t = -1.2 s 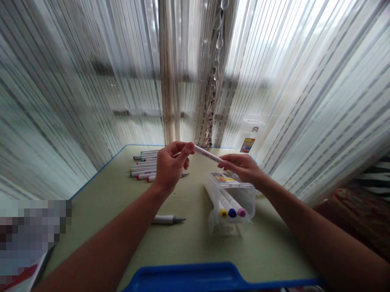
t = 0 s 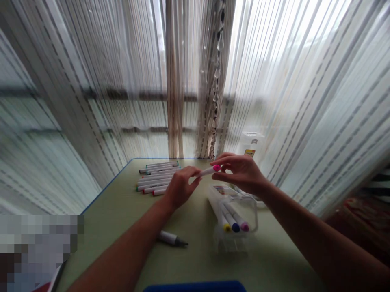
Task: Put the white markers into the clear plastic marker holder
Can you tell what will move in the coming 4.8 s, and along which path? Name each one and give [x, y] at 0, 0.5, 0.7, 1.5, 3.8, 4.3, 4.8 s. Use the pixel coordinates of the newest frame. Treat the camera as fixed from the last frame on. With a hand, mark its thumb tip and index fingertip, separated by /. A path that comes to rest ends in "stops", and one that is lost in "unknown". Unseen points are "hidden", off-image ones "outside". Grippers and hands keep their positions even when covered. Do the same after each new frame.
white marker with magenta ends: [208, 171] [200, 162] [202, 169] [212, 171] [308, 266] [258, 235] [245, 221]
left hand: [201, 178]/[203, 176] [206, 181]/[206, 176] [207, 183]/[206, 180] [203, 181]/[206, 179] [216, 187]/[223, 186] stops
right hand: [212, 178]/[211, 167] [220, 165]/[219, 161] [218, 168]/[216, 166] [216, 176]/[213, 168] outside/[356, 291] [282, 261]/[278, 262] [260, 235]/[261, 239]

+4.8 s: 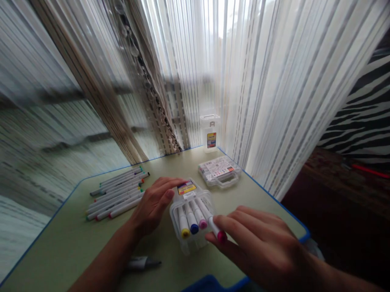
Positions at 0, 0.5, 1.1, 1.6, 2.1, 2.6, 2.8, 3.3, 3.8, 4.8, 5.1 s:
white marker with blue end and grey tip: [139, 264] [139, 264] [139, 264] [139, 264] [139, 264] [139, 264] [139, 264] [119, 266] [137, 226] [178, 163] [176, 162]
left hand: [173, 190]/[186, 184] [173, 191]/[186, 184] [174, 191]/[186, 184] [175, 190]/[187, 184] [153, 174]/[164, 171] [139, 179]/[145, 177] [137, 189]/[143, 188] [139, 258]/[143, 237] [145, 222]/[148, 210] [178, 171]/[180, 162] [165, 173]/[168, 166]
right hand: [214, 233]/[216, 236] [214, 232]/[214, 230] [216, 229]/[210, 221] [221, 237]/[213, 216] [191, 132]/[189, 139] [191, 153]/[192, 158] [190, 155]/[191, 160] [193, 154]/[193, 160] [193, 153]/[193, 158] [177, 165]/[181, 162] [184, 158]/[185, 153]

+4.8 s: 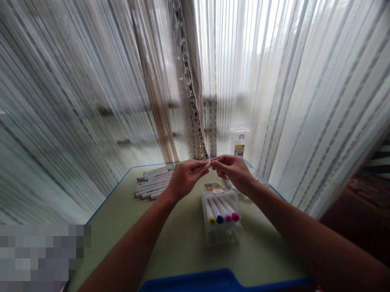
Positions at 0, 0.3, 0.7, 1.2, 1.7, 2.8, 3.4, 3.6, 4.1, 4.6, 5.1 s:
left hand: [209, 171]/[210, 164] [198, 171]/[199, 166] [194, 169]/[198, 166] [189, 165]/[194, 162] [190, 166]/[194, 163] [195, 169]/[195, 167] [198, 171]/[197, 170] [197, 170]/[197, 167] [194, 169]/[198, 166] [198, 171]/[198, 167] [201, 175]/[198, 170]
right hand: [210, 164]/[211, 164] [215, 161]/[215, 157] [217, 160]/[217, 156] [216, 163]/[218, 161] [217, 163]/[218, 161] [217, 164]/[217, 163] [215, 167]/[215, 165] [216, 165]/[217, 164] [219, 163]/[219, 161] [217, 163]/[219, 165] [212, 172]/[212, 165]

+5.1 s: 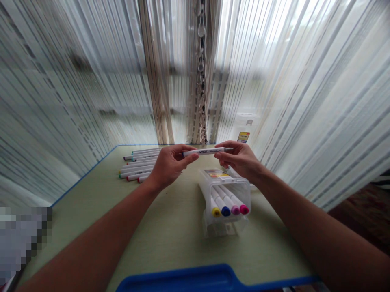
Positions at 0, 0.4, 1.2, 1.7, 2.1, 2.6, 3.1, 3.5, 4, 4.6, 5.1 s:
left hand: [202, 158]/[198, 153] [199, 156]/[197, 150] [197, 153]/[197, 147] [196, 151]/[199, 148] [199, 154]/[198, 152] [204, 160]/[200, 159] [199, 157]/[201, 155] [197, 155]/[201, 152] [193, 151]/[198, 150] [204, 161]/[198, 159] [198, 156]/[197, 153]
right hand: [216, 156]/[215, 149] [216, 155]/[216, 149] [220, 150]/[220, 149] [221, 146]/[223, 151] [218, 148]/[222, 155] [216, 152]/[217, 154] [217, 150]/[219, 152] [220, 148]/[220, 152] [218, 149]/[219, 151] [216, 154]/[216, 153] [218, 150]/[219, 152]

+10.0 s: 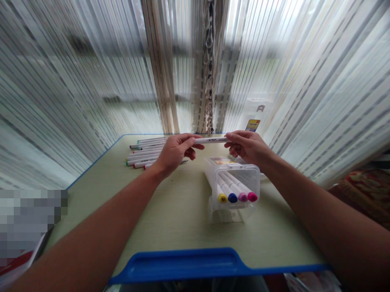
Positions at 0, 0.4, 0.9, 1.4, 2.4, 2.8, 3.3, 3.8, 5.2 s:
left hand: [197, 140]/[203, 139] [207, 145]/[204, 146] [206, 145]/[202, 146] [201, 143]/[202, 141] [198, 136]/[202, 136] [198, 134]/[202, 135] [200, 140]/[202, 134] [206, 142]/[205, 136] [213, 147]/[210, 137]
right hand: [226, 134]/[227, 140] [224, 137]/[226, 141] [222, 143]/[222, 141] [224, 139]/[224, 139] [220, 143]/[222, 137] [217, 148]/[217, 142] [217, 147]/[215, 144] stops

